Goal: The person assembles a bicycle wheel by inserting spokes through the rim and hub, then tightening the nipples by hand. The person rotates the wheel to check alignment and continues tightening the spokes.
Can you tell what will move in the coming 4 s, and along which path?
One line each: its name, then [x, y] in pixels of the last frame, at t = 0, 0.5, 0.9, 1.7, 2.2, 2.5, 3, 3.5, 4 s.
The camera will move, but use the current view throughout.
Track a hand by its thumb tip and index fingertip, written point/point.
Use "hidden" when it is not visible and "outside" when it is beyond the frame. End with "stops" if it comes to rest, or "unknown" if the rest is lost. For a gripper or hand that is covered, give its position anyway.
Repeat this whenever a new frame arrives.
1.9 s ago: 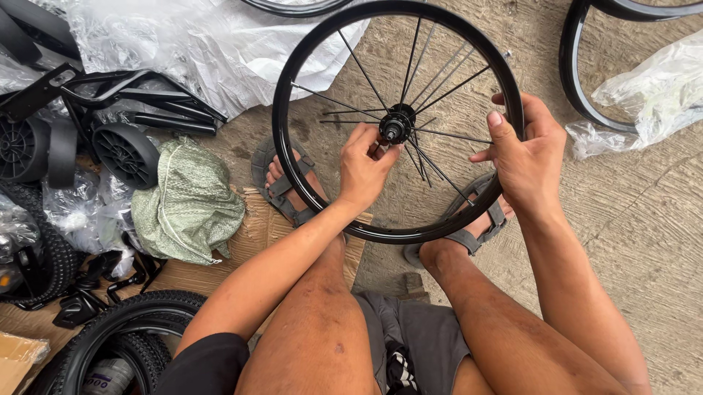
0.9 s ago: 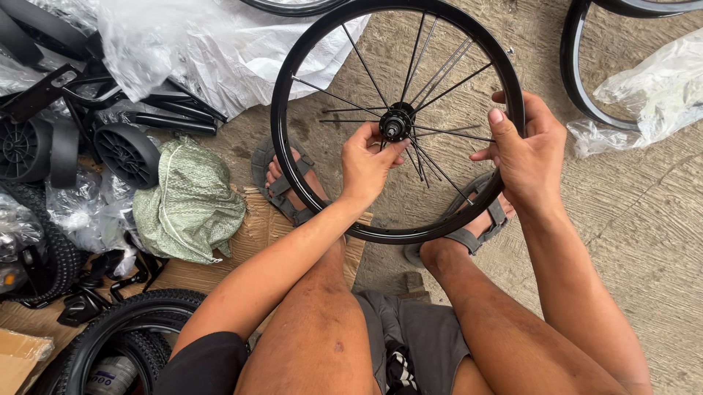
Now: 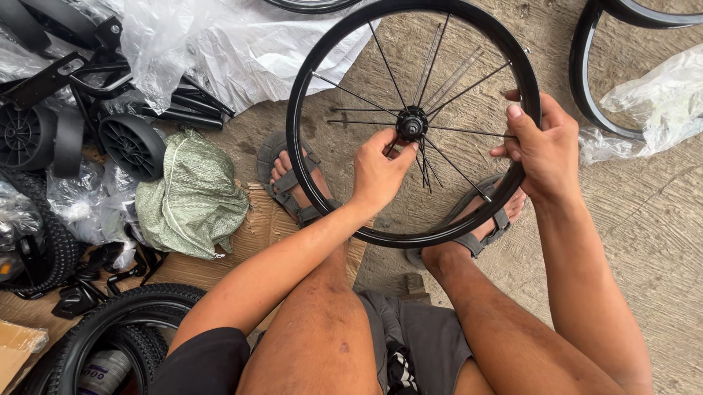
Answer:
black spoked bicycle wheel: [413, 122] [425, 120] [432, 121] [451, 144] [424, 159] [422, 157] [425, 155] [436, 155] [432, 157]
left hand: [414, 145]/[409, 146] [413, 141]/[410, 117] [417, 140]/[416, 129] [424, 163]/[420, 170] [399, 178]/[394, 185] [388, 177]/[384, 183] [345, 183]/[343, 177] [338, 155]/[335, 133] [332, 165]/[333, 134]
right hand: [509, 106]/[504, 98] [525, 107]/[520, 97] [530, 108]/[527, 98] [540, 105]/[532, 92] [495, 127]/[492, 115] [467, 159]/[473, 130] [394, 175]/[392, 174] [395, 174]/[398, 175] [396, 179]/[399, 179]

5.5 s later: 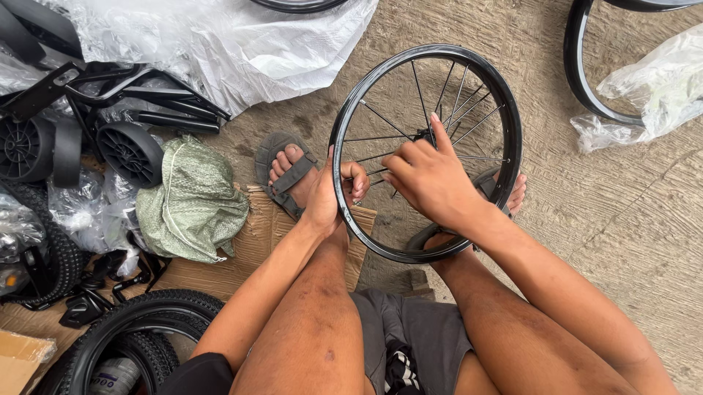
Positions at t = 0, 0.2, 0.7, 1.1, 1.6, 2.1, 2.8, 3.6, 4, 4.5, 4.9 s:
left hand: [329, 146]/[357, 188] [328, 147]/[356, 190] [327, 148]/[351, 190] [325, 147]/[344, 189] [324, 145]/[343, 185] [325, 144]/[346, 180] [325, 150]/[360, 166] [331, 149]/[352, 174] stops
right hand: [396, 178]/[392, 166] [478, 124]/[475, 106] [519, 165]/[516, 166] [514, 170]/[513, 165] [518, 162]/[525, 149] [389, 175]/[372, 159] [383, 176]/[374, 164] [510, 96]/[525, 70] [511, 114]/[509, 104] [469, 70]/[466, 51] [473, 73]/[473, 59]

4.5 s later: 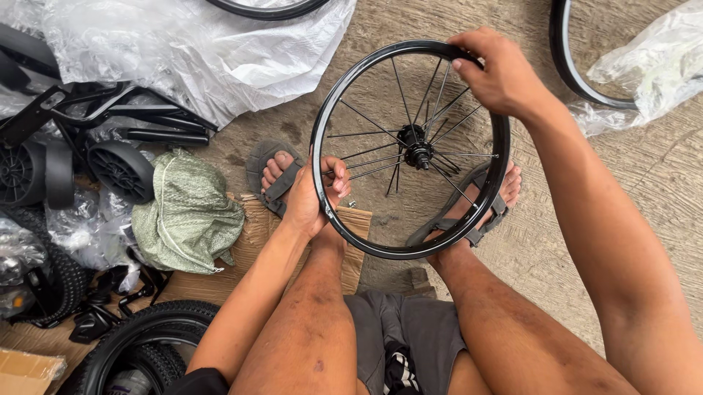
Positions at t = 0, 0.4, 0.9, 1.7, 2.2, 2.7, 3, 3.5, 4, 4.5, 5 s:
black spoked bicycle wheel: [412, 148] [413, 151] [413, 150] [414, 151] [415, 150] [414, 151] [414, 150] [412, 149] [412, 145] [454, 165] [537, 174]
left hand: [315, 151]/[337, 176] [319, 150]/[339, 175] [319, 149]/[338, 176] [316, 149]/[337, 180] [316, 150]/[337, 181] [316, 149]/[338, 181] [317, 150]/[337, 179] [315, 149]/[345, 155] [315, 149]/[325, 147] [390, 173]/[426, 128] [328, 134]/[326, 126]
right hand: [456, 63]/[452, 44] [460, 66]/[459, 51] [415, 63]/[406, 40] [411, 57]/[397, 43] [414, 52]/[398, 43] [402, 71]/[394, 38] [374, 177]/[368, 168] [369, 173]/[357, 159] [364, 172]/[355, 160] [452, 185]/[450, 182] [548, 197]/[542, 196]

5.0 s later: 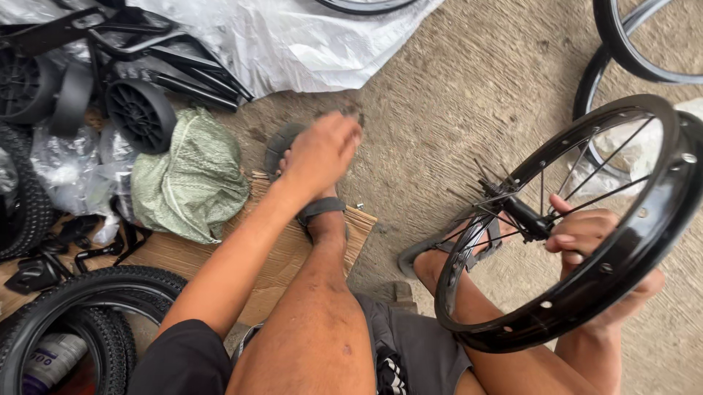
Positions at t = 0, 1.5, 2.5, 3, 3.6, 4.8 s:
left hand: [359, 136]/[358, 128] [500, 256]/[521, 243] [520, 272]/[532, 262] [529, 278]/[543, 266] [522, 271]/[550, 265] [532, 274]/[576, 243]
right hand: [567, 242]/[560, 240] [537, 252]/[536, 252] [514, 255]/[520, 242] [517, 257]/[524, 245] [516, 257]/[523, 248] [524, 253]/[528, 248]

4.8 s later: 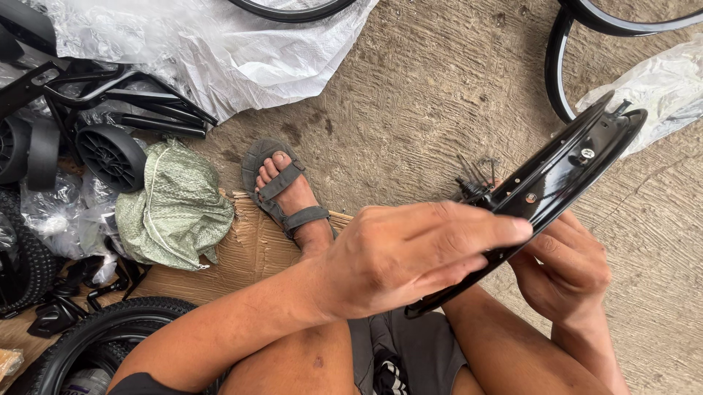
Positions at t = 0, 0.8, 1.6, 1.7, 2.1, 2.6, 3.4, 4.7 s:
black spoked bicycle wheel: [525, 204] [519, 200] [515, 194] [514, 193] [514, 191] [507, 193] [504, 198] [495, 217]
left hand: [485, 261]/[510, 226] [467, 250]/[506, 224] [456, 249]/[510, 222] [454, 246]/[506, 218] [445, 257]/[504, 233] [442, 247]/[493, 211] [419, 270]/[478, 234] [441, 316]/[489, 275]
right hand: [500, 234]/[501, 229] [489, 243]/[493, 233] [491, 238]/[490, 230] [489, 238]/[488, 229] [487, 239]/[484, 229] [483, 244]/[479, 232] [479, 260]/[477, 245] [473, 286]/[476, 276]

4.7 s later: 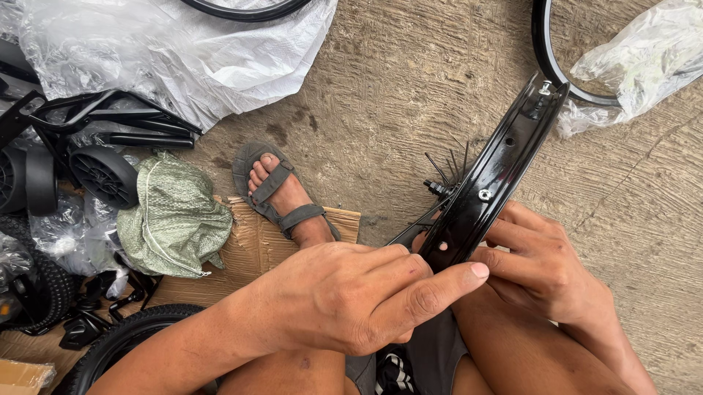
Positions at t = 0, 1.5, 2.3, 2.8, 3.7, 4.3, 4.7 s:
black spoked bicycle wheel: [482, 197] [491, 203] [494, 202] [488, 197] [485, 192] [490, 191] [494, 189]
left hand: [428, 306]/[468, 261] [424, 316]/[469, 287] [411, 299]/[428, 279] [409, 293]/[426, 272] [413, 279]/[415, 256] [413, 279]/[418, 258] [405, 283]/[422, 260]
right hand: [471, 270]/[472, 260] [464, 279]/[458, 258] [460, 270]/[447, 246] [466, 262]/[463, 252] [463, 260]/[461, 243] stops

